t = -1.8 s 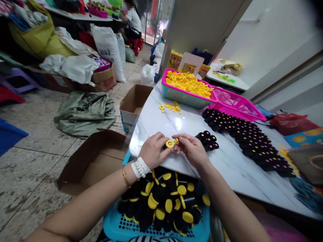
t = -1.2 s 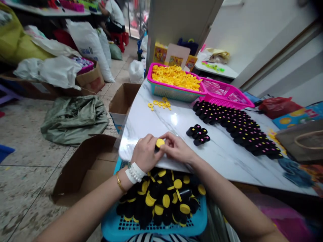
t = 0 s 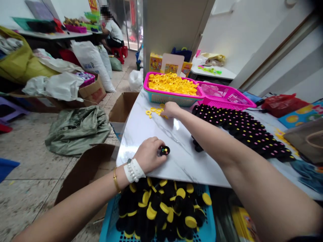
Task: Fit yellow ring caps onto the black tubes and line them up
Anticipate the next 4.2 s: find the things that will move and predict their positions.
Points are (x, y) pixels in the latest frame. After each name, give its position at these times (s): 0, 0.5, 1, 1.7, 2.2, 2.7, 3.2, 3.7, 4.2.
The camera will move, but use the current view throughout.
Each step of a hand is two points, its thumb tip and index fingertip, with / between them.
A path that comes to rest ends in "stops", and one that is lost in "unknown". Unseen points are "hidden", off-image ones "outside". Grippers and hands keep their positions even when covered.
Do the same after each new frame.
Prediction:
black tube: (165, 151) (159, 157) (157, 158) (158, 158) (157, 160) (159, 161) (159, 161) (151, 209) hidden
yellow ring cap: (165, 115) (161, 154) (160, 156) (160, 155) (161, 157) (161, 157) (162, 159) (153, 202) hidden
left hand: (163, 155)/(165, 150) (164, 162)/(163, 155) (166, 162)/(163, 158) (167, 164)/(161, 159) (166, 163)/(163, 152) (165, 163)/(160, 156) (166, 164)/(160, 157) (155, 212)/(152, 196) (172, 173)/(167, 170)
right hand: (161, 116)/(165, 115) (162, 153)/(164, 149) (158, 152)/(162, 152) (159, 151)/(165, 154) (160, 153)/(160, 154) (158, 155)/(159, 154) (160, 156)/(162, 157) (144, 215)/(147, 197) (206, 149)/(207, 141)

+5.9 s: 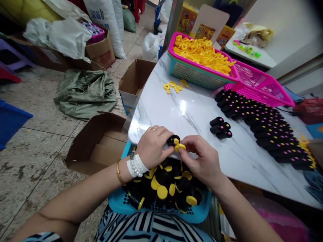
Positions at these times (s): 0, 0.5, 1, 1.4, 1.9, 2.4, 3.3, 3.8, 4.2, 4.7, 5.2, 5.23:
yellow ring cap: (179, 147) (177, 146) (175, 139) (176, 139) (176, 138) (177, 139) (176, 140) (176, 144) (175, 142) hidden hidden hidden
yellow ring cap: (172, 84) (172, 84) (172, 84) (172, 84) (172, 84) (172, 84) (172, 84) (172, 84) (172, 84) (172, 84) (172, 95) (173, 96)
left hand: (174, 145)/(174, 137) (174, 145)/(173, 137) (174, 144)/(173, 138) (177, 139)/(178, 144) (177, 145)/(177, 136) (178, 139)/(179, 147) (178, 147)/(179, 137) (178, 147)/(177, 144) (179, 146)/(176, 142) (154, 199)/(164, 174) (168, 97)/(167, 98) (169, 99)/(168, 98)
right hand: (182, 147)/(180, 144) (179, 144)/(179, 136) (175, 134)/(177, 134) (175, 135)/(177, 136) (184, 137)/(175, 131) (174, 138)/(175, 136) (189, 134)/(180, 141) (177, 141)/(178, 138) (173, 140)/(175, 139) (193, 159)/(184, 153) (219, 159)/(208, 159) (219, 159)/(209, 158)

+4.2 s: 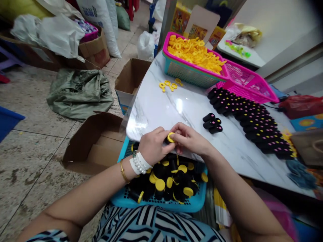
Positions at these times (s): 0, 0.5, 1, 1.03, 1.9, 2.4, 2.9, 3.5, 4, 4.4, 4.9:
black tube: hidden (208, 123) (208, 123) (208, 123) (208, 123) (209, 121) (194, 135) (200, 137) (196, 137) stops
yellow ring cap: (167, 83) (167, 83) (169, 94) (170, 94) (215, 147) (220, 149) (208, 136) (205, 137) (203, 136) stops
left hand: (175, 140)/(172, 137) (152, 189)/(161, 166) (165, 95)/(163, 96) (165, 97)/(164, 96) (215, 150)/(214, 135) (214, 127)/(207, 120) (196, 141)/(197, 137) (208, 134)/(202, 139) (203, 142)/(203, 136) (205, 143)/(201, 140) (198, 143)/(198, 142)
right hand: (170, 135)/(171, 134) (188, 150)/(179, 146) (211, 151)/(202, 152) (211, 150)/(202, 151) (216, 140)/(209, 141) (223, 143)/(219, 136) (212, 135)/(206, 133) (205, 132)/(206, 135) (218, 133)/(210, 131) (205, 131)/(201, 131) (205, 138)/(199, 131)

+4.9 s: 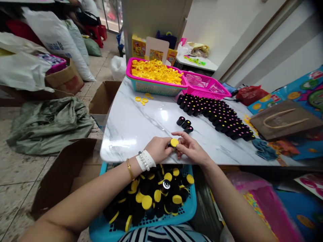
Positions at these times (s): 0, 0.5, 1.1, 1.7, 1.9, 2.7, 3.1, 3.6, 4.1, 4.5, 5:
black tube: (171, 145) (169, 165) hidden hidden hidden hidden hidden hidden hidden hidden hidden
yellow ring cap: (174, 143) (172, 160) hidden hidden hidden hidden hidden hidden hidden hidden hidden
black tube: (181, 121) (181, 121) (181, 121) (181, 121) (181, 121) (160, 146) (160, 148) (161, 149) (161, 150) (160, 150) (159, 175)
yellow ring cap: (138, 99) (138, 99) (136, 101) (172, 144) (178, 145) (165, 149) (164, 146) (164, 147) (163, 146) (163, 147) (160, 172)
left hand: (173, 149)/(174, 148) (172, 170)/(168, 165) (138, 103)/(137, 103) (170, 142)/(170, 145) (180, 134)/(176, 131) (164, 151)/(165, 144) (165, 152)/(163, 149) (166, 152)/(164, 150) (166, 150)/(164, 141) (165, 150)/(163, 149) (161, 177)/(157, 167)
right hand: (175, 144)/(171, 138) (168, 163)/(168, 159) (168, 161)/(165, 159) (172, 149)/(171, 136) (182, 143)/(178, 141) (167, 149)/(166, 145) (162, 144)/(169, 145) (162, 142)/(167, 144) (163, 140)/(166, 144) (163, 144)/(167, 144) (162, 175)/(159, 162)

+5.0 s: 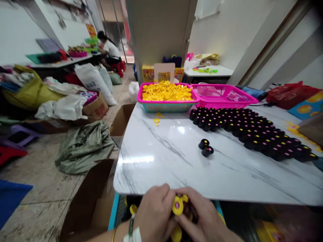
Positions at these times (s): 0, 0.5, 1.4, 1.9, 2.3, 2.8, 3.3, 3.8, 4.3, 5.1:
black tube: (176, 210) (173, 214) (167, 221) (174, 192) (174, 188) (166, 230) hidden hidden hidden hidden
yellow ring cap: (178, 205) (175, 208) (169, 214) (177, 188) (178, 185) (168, 224) hidden hidden hidden hidden
black tube: (203, 144) (203, 144) (203, 144) (203, 144) (203, 144) (203, 144) (203, 144) (203, 144) (190, 139) (179, 175)
yellow ring cap: (157, 120) (157, 118) (156, 121) (156, 121) (156, 121) (156, 121) (159, 121) (212, 170) (216, 171) (184, 175)
left hand: (179, 212)/(174, 198) (158, 121)/(157, 121) (151, 194)/(153, 184) (184, 194)/(182, 168) (184, 191)/(177, 160) (171, 234)/(175, 217) (158, 122)/(158, 120) (207, 157)/(204, 160) (193, 147)/(195, 142) (189, 186)/(183, 177)
right hand: (180, 211)/(174, 193) (199, 184)/(197, 182) (176, 226)/(168, 229) (183, 196)/(179, 192) (175, 184)/(179, 177) (183, 179)/(182, 177) (186, 182)/(185, 181) (215, 167)/(216, 169) (218, 169)/(216, 168) (183, 169)/(190, 171)

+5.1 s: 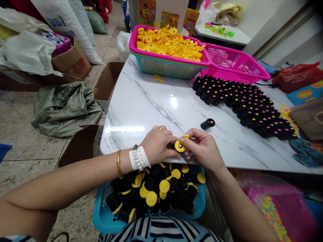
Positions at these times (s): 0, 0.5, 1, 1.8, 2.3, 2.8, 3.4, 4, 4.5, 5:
black tube: (173, 146) (175, 147) (176, 148) (168, 174) hidden hidden hidden hidden hidden hidden
yellow ring cap: (180, 146) (179, 144) (179, 146) (172, 172) hidden hidden hidden hidden hidden hidden
black tube: (207, 124) (207, 124) (207, 124) (207, 124) (207, 124) (207, 124) (207, 126) (205, 128) (209, 133) (206, 130)
yellow ring cap: (157, 78) (157, 78) (157, 78) (157, 78) (157, 78) (182, 129) (215, 130) (212, 128) (214, 132) (210, 128)
left hand: (181, 156)/(177, 148) (185, 149)/(184, 143) (184, 152)/(182, 145) (173, 172)/(170, 163) (161, 97)/(160, 86) (182, 125)/(182, 129) (212, 133)/(210, 128) (210, 133)/(211, 130) (219, 126)/(209, 130) (214, 137)/(211, 129)
right hand: (180, 140)/(186, 143) (181, 141)/(184, 139) (178, 144)/(182, 140) (169, 165)/(174, 164) (180, 157)/(183, 166) (197, 153)/(201, 140) (223, 126)/(222, 130) (214, 122)/(219, 127) (214, 123)/(216, 126) (226, 121)/(218, 127)

